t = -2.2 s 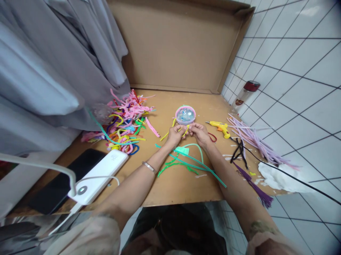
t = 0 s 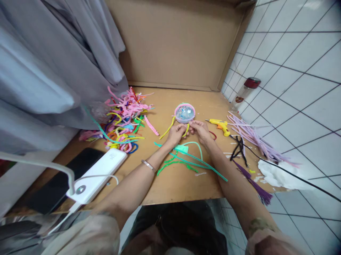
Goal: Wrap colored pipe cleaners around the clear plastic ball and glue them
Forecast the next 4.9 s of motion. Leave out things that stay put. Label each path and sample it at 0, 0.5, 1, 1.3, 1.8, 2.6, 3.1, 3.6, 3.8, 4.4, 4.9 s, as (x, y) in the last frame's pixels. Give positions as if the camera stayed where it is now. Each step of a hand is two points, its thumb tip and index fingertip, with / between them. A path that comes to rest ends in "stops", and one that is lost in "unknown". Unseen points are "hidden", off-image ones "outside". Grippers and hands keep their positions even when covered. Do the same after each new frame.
yellow pipe cleaner: (186, 130) (192, 126) (190, 129) (187, 131) (183, 135) stops
yellow pipe cleaner: (169, 129) (173, 119) (173, 120) (178, 116) (187, 124) (190, 126) (196, 126) (194, 117) (196, 121) (201, 123) (198, 124)
left hand: (190, 124)/(188, 131) (170, 115)/(176, 123) (172, 126)/(176, 127) (176, 124)/(180, 124) (187, 124)/(189, 123) (192, 128)/(191, 129) (196, 132)/(192, 134) (192, 122)/(189, 128) (190, 125)/(190, 126) (188, 124)/(184, 120) (194, 132)/(194, 128)
right hand: (187, 122)/(191, 128) (195, 119)/(197, 123) (194, 123)/(196, 126) (191, 125)/(192, 127) (191, 125)/(193, 127) (196, 116)/(199, 118) (201, 116)/(205, 118) (202, 107)/(205, 110) (204, 111)/(209, 114) (209, 115)/(212, 117) (205, 118)/(208, 119)

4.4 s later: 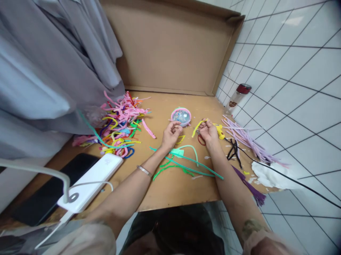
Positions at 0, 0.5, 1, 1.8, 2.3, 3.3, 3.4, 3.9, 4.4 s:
yellow pipe cleaner: (197, 127) (193, 127) (193, 125) (190, 123) (183, 119) (178, 129) stops
left hand: (185, 128)/(181, 124) (190, 135)/(190, 131) (188, 131)/(189, 131) (181, 121)/(179, 120) (171, 118)/(171, 119) (177, 123)/(177, 123) (179, 124)/(178, 124) stops
right hand: (205, 119)/(208, 121) (201, 122)/(203, 122) (200, 122)/(202, 122) (198, 135)/(201, 135) (191, 120)/(188, 124) (180, 124)/(177, 123) (181, 124)/(178, 123) (179, 125)/(176, 126) (179, 125)/(178, 127)

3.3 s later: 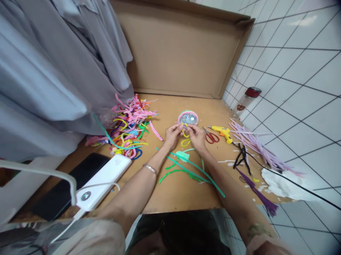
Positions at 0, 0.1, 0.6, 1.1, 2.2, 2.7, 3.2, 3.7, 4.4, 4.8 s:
left hand: (184, 127)/(184, 127) (186, 128)/(186, 127) (187, 128)/(184, 129) (187, 128)/(185, 127) (191, 129)/(188, 132) (190, 128)/(188, 130) (190, 128)/(189, 130) (190, 128)/(188, 130) (188, 131)/(188, 134) (188, 131)/(188, 134)
right hand: (187, 127)/(185, 127) (188, 128)/(185, 127) (186, 129)/(183, 129) (186, 128)/(185, 130) (189, 124)/(189, 131) (191, 125)/(189, 125) (190, 127)/(188, 126) (188, 127)/(186, 128) (190, 130)/(186, 131) (191, 132)/(191, 135)

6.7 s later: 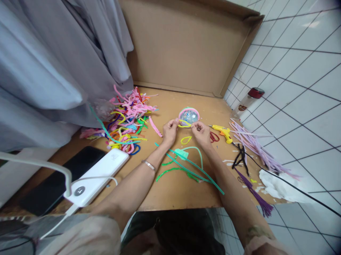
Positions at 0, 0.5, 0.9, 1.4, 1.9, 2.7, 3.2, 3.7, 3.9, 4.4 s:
left hand: (178, 117)/(181, 124) (185, 125)/(186, 125) (186, 125)/(187, 127) (185, 123)/(185, 126) (183, 122)/(181, 125) (188, 128)/(190, 128) (190, 128)/(189, 131) stops

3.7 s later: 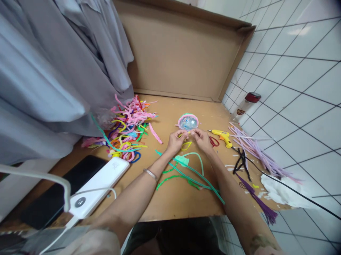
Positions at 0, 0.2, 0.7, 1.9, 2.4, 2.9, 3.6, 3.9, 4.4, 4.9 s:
yellow pipe cleaner: (183, 135) (183, 135) (182, 135) (185, 134) (187, 135) (189, 141) (188, 139) (184, 133) (183, 135) (185, 136)
yellow hot glue gun: (223, 136) (223, 136) (223, 136) (223, 136) (223, 136) (223, 136) (222, 134) (222, 134) (230, 121) (224, 124)
left hand: (190, 133)/(187, 137) (190, 133)/(187, 137) (190, 133)/(187, 137) (190, 132)/(187, 137) (192, 133)/(188, 137) (191, 133)/(189, 133) (189, 131)/(187, 134) (195, 136)/(189, 131) (193, 135)/(187, 137) (189, 141)/(187, 130)
right hand: (192, 133)/(190, 136) (192, 133)/(190, 136) (191, 133)/(189, 136) (192, 138)/(192, 141) (191, 133)/(191, 133) (204, 128)/(202, 129) (220, 137)/(229, 137) (220, 137)/(228, 137) (226, 127)/(235, 123) (220, 128)/(226, 126)

